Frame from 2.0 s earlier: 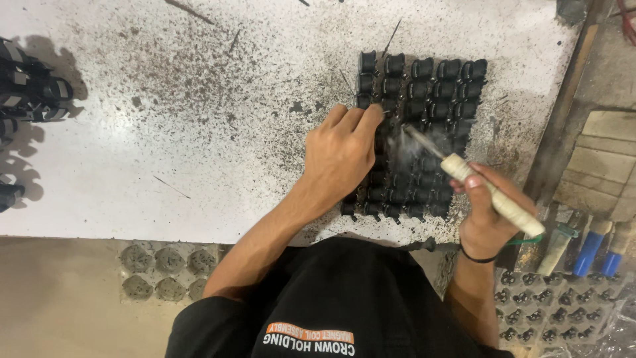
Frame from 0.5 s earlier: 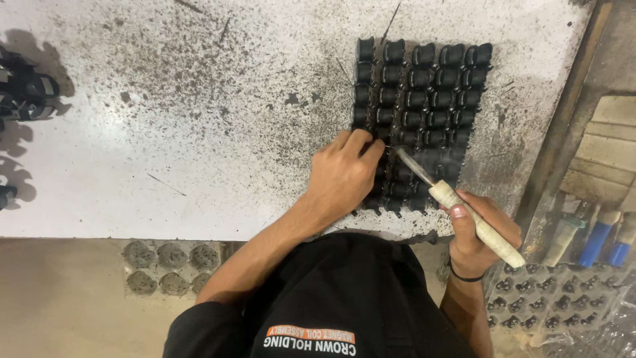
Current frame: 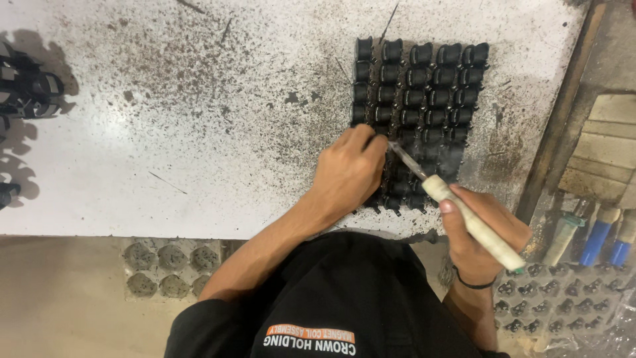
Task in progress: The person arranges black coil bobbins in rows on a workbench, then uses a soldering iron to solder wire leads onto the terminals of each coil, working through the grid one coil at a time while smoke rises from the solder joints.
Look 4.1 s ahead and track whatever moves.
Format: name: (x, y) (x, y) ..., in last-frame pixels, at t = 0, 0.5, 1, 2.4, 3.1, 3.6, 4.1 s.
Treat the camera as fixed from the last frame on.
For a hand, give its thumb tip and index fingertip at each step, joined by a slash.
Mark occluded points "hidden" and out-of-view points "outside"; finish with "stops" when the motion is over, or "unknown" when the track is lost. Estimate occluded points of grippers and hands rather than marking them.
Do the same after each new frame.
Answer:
white-handled soldering iron: (455, 206) (455, 224) (445, 227) (448, 253) (431, 268) (435, 273) (427, 280)
thin solder wire: (388, 143) (383, 163) (390, 160) (378, 184) (380, 194) (370, 204) (371, 212)
left hand: (376, 154)/(381, 141) (366, 175)/(375, 160) (374, 177)/(384, 162) (353, 193)/(367, 176) (364, 210)/(375, 195) (349, 213)/(362, 199) (355, 224)/(366, 212)
right hand: (447, 201)/(455, 191) (457, 222)/(460, 212) (434, 218)/(446, 207) (451, 252)/(452, 239) (422, 261)/(434, 249) (437, 274)/(443, 261) (423, 277)/(434, 267)

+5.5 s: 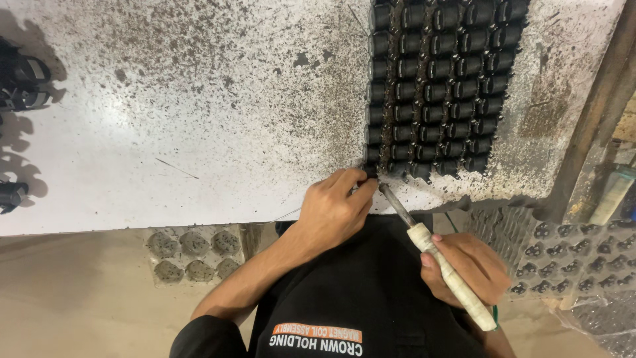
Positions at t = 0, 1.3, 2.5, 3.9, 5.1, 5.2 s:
white-handled soldering iron: (437, 258) (473, 225) (470, 194) (464, 171) (434, 177) (454, 174)
thin solder wire: (376, 180) (372, 164) (371, 142) (380, 101) (378, 103) (374, 109)
left hand: (365, 198)/(372, 183) (341, 183)/(359, 160) (341, 156)/(358, 131) (349, 119)/(371, 94) (371, 114)/(376, 102) (367, 119)/(375, 107)
right hand: (426, 251)/(439, 240) (468, 222)/(473, 210) (474, 195)/(475, 183) (463, 168)/(468, 160) (421, 176)/(436, 158) (437, 168)/(447, 151)

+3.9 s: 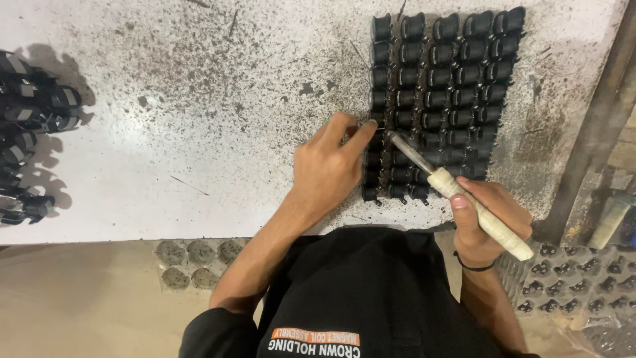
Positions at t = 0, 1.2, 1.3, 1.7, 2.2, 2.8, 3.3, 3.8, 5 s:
white-handled soldering iron: (459, 195) (428, 202) (447, 200) (453, 180) (442, 182) (469, 161) (457, 155) (450, 155) (449, 148)
thin solder wire: (380, 129) (377, 130) (374, 136) (378, 101) (380, 113) (383, 91) (382, 92) (383, 88) (384, 81)
left hand: (351, 144)/(370, 123) (371, 140)/(376, 129) (367, 145)/(375, 135) (341, 117)/(368, 96) (357, 129)/(371, 113) (352, 103)/(373, 95) (359, 101)/(371, 90) (361, 111)/(376, 89) (369, 98)/(377, 85)
right hand: (458, 193)/(464, 184) (416, 202)/(430, 185) (431, 194)/(442, 178) (452, 175)/(459, 164) (428, 174)/(442, 161) (468, 158)/(471, 145) (450, 150)/(461, 139) (437, 146)/(451, 132) (433, 140)/(449, 122)

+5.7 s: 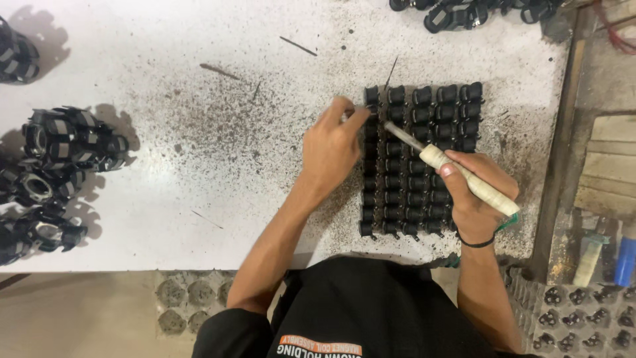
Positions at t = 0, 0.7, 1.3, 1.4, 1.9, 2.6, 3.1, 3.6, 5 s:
white-handled soldering iron: (449, 168) (439, 165) (462, 166) (463, 158) (452, 143) (447, 144) (540, 229) (631, 314) outside
blue-handled soldering iron: (626, 255) (626, 255) (626, 255) (626, 255) (626, 255) (626, 255) (626, 255) (626, 255) (468, 233)
thin solder wire: (372, 112) (377, 121) (377, 121) (385, 99) (377, 100) (379, 98) (403, 171) (451, 281) (479, 261)
left hand: (351, 113)/(369, 105) (361, 132)/(368, 122) (367, 125)/(370, 129) (357, 115)/(373, 112) (357, 111)/(367, 101) (366, 111)/(372, 102) (378, 185)/(395, 176) (442, 279)/(447, 276) (475, 260)/(482, 256)
right hand: (447, 165)/(451, 154) (429, 158)/(438, 145) (444, 152)/(451, 140) (451, 146)/(454, 135) (446, 139)/(450, 129) (435, 132)/(442, 121) (503, 198)/(511, 185) (598, 311)/(584, 285) (460, 274)/(480, 275)

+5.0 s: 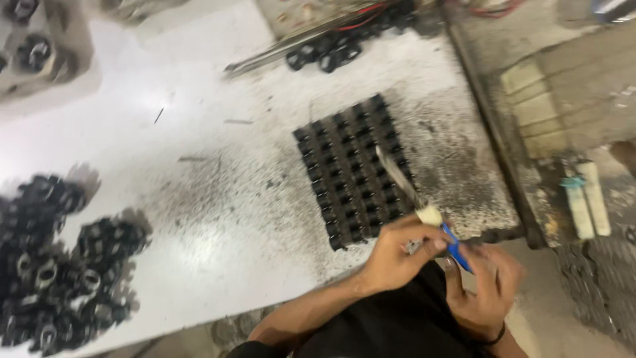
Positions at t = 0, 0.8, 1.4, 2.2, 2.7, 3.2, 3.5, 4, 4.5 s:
blue-handled soldering iron: (432, 219) (440, 238) (430, 296) (432, 293) (436, 290) (434, 287) (456, 279) (424, 277) (430, 272)
thin solder wire: (446, 243) (402, 279) (342, 252) (343, 251) (344, 250) (345, 253) (339, 253) (341, 237) (343, 236)
left hand: (442, 242)/(448, 236) (382, 280)/(393, 271) (336, 264)/(337, 250) (337, 266)/(339, 251) (338, 264)/(338, 251) (338, 263)/(339, 252) (333, 258)/(331, 252) (334, 248)/(334, 237) (334, 251)/(337, 236)
right hand: (452, 265)/(465, 257) (478, 258)/(443, 227) (408, 289)/(411, 274) (414, 287)/(415, 271) (415, 284)/(418, 268) (411, 283)/(414, 267) (434, 270)/(433, 257) (403, 271)/(409, 256) (410, 264)/(412, 254)

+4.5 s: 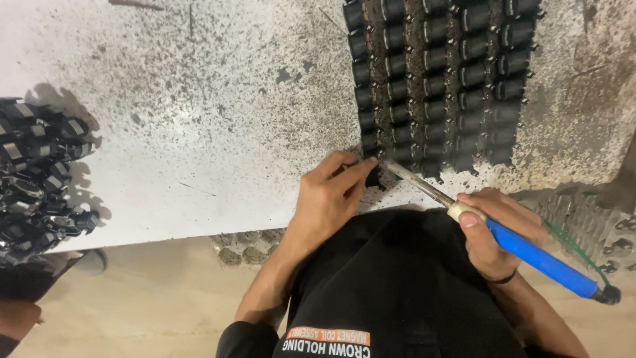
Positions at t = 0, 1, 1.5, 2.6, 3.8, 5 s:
blue-handled soldering iron: (487, 225) (492, 226) (508, 207) (494, 201) (531, 193) (501, 171)
thin solder wire: (380, 160) (378, 158) (360, 164) (378, 136) (375, 140) (375, 112)
left hand: (363, 176)/(373, 160) (365, 171)/(371, 161) (340, 176)/(352, 159) (364, 154)/(373, 138) (359, 154)/(367, 142) (360, 130)/(372, 112)
right hand: (465, 213)/(466, 196) (467, 216)/(470, 198) (492, 194)/(491, 179) (472, 189)/(473, 173) (513, 181)/(522, 162) (485, 158)/(479, 146)

